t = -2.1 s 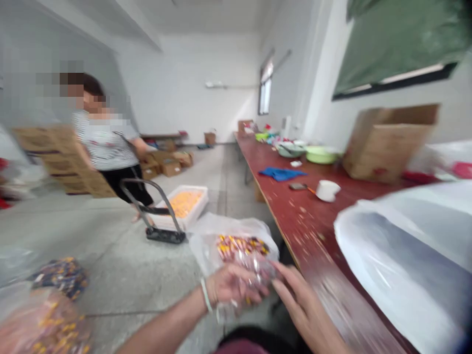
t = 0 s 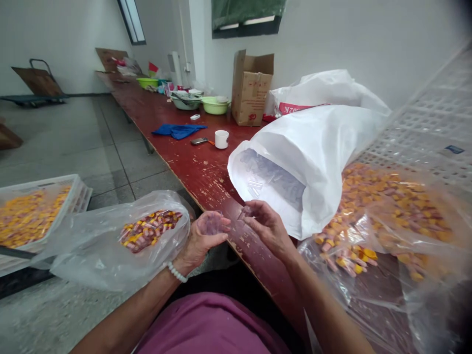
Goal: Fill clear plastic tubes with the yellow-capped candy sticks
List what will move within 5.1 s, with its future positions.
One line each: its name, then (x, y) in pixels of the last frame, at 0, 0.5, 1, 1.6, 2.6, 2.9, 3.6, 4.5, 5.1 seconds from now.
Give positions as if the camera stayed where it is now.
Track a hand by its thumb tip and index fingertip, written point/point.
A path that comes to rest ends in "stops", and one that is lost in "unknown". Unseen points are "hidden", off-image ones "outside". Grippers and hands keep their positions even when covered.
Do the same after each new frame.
bunch of clear plastic tubes: (212, 224) (207, 234) (215, 231) (246, 240) (260, 256) (261, 263) (265, 263) (266, 262) (266, 268)
single clear plastic tube: (243, 212) (223, 232) hidden hidden hidden hidden hidden hidden hidden
yellow-capped candy stick: hidden hidden hidden hidden (309, 260) (291, 260) (275, 268) (279, 269) (274, 266)
yellow-capped candy stick: hidden hidden hidden hidden hidden hidden hidden (361, 270) (285, 277)
left hand: (228, 236)/(220, 218) (218, 241)/(222, 227) (230, 243)/(221, 225) (260, 256)/(253, 236) (275, 279)/(268, 254) (273, 287)/(271, 261) (276, 283)/(275, 266) (279, 283)/(273, 258) (276, 292)/(274, 268)
right hand: (247, 216)/(249, 203) (232, 248)/(219, 245) (255, 250)/(247, 242) (348, 268)/(343, 253) (314, 263)/(319, 260) (293, 263)/(293, 260) (263, 284)/(273, 265) (363, 275)/(360, 264) (281, 289)/(279, 264)

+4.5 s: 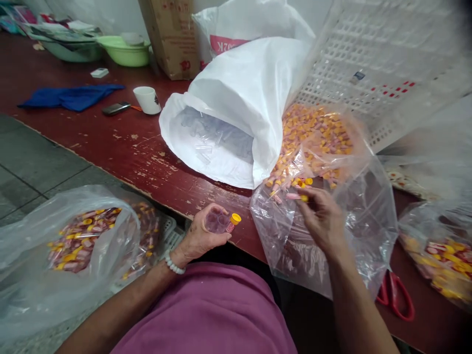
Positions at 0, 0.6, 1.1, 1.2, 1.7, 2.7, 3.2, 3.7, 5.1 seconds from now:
bunch of clear plastic tubes: (219, 222) (221, 227) (214, 218) (215, 219) (222, 221) (225, 227) (224, 220) (227, 221) (234, 231)
yellow-capped candy stick: (233, 223) (229, 222) (221, 214) (221, 214) (227, 217) hidden hidden hidden hidden
yellow-capped candy stick: (297, 197) (236, 229) (229, 219) (229, 221) (235, 224) (234, 222) (233, 220) (240, 222) hidden
yellow-capped candy stick: hidden hidden hidden hidden (301, 188) (226, 221) (220, 219) (228, 225) hidden
yellow-capped candy stick: hidden hidden hidden hidden hidden hidden hidden (307, 184) (238, 237)
left hand: (234, 235)/(226, 216) (233, 244)/(229, 224) (231, 232)/(222, 217) (231, 233)/(222, 216) (236, 237)/(227, 218) (233, 240)/(231, 223) (234, 232)/(226, 215) (240, 233)/(231, 219) (239, 244)/(243, 227)
right hand: (299, 199)/(297, 192) (234, 240)/(229, 220) (308, 187)/(304, 183) (302, 185)/(300, 180) (302, 184)/(302, 180) (219, 253)/(225, 218) (290, 193)/(291, 187) (312, 184)/(310, 184) (253, 234)/(236, 221)

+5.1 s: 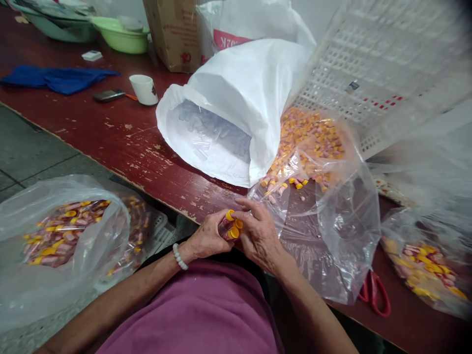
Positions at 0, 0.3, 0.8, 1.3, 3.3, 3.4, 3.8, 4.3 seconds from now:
bunch of clear plastic tubes: (229, 227) (229, 229) (229, 225) (229, 225) (64, 227) hidden hidden hidden
left hand: (234, 241)/(238, 224) (233, 243)/(239, 224) (237, 238)/(232, 223) (237, 240)/(233, 224) (89, 224)/(88, 219) unknown
right hand: (248, 231)/(232, 217) (241, 235)/(229, 222) (305, 186)/(302, 183) (298, 193)/(296, 187) (177, 232)/(164, 213) (184, 226)/(171, 210) (207, 171)/(200, 162) (207, 156)/(206, 146)

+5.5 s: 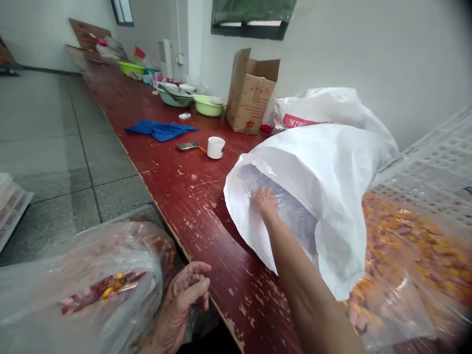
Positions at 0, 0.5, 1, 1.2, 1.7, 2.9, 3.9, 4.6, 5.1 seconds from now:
bunch of clear plastic tubes: hidden (197, 287) (241, 260) (242, 264) (232, 261) (240, 281) (269, 310) (300, 352) outside
yellow-capped candy stick: hidden hidden hidden hidden hidden hidden (366, 307) outside outside
left hand: (210, 277)/(209, 271) (212, 279)/(216, 274) (248, 266)/(247, 251) (255, 277)/(252, 249) (249, 278)/(241, 247) (255, 293)/(254, 274) (294, 346)/(276, 298) outside/(313, 350) outside

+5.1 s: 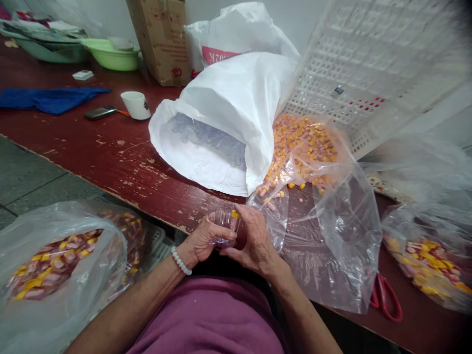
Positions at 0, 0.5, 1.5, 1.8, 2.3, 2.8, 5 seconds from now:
bunch of clear plastic tubes: (223, 225) (225, 224) (224, 218) (230, 226) (228, 225) (218, 217) (212, 214)
yellow-capped candy stick: (234, 219) (235, 223) (236, 222) (235, 220) (235, 218) (224, 213) (216, 208)
yellow-capped candy stick: hidden hidden (295, 196) (246, 219) (241, 228) (230, 221) (224, 216)
left hand: (235, 236)/(238, 224) (235, 234)/(235, 224) (240, 234)/(230, 213) (240, 241)/(238, 221) (241, 241)/(236, 223) (235, 232)/(223, 211) (234, 230)/(223, 212)
right hand: (222, 251)/(236, 207) (227, 245)/(239, 205) (294, 197)/(291, 193) (240, 222)/(241, 208) (239, 240)/(237, 221) (266, 199)/(269, 196) (264, 202)/(258, 191)

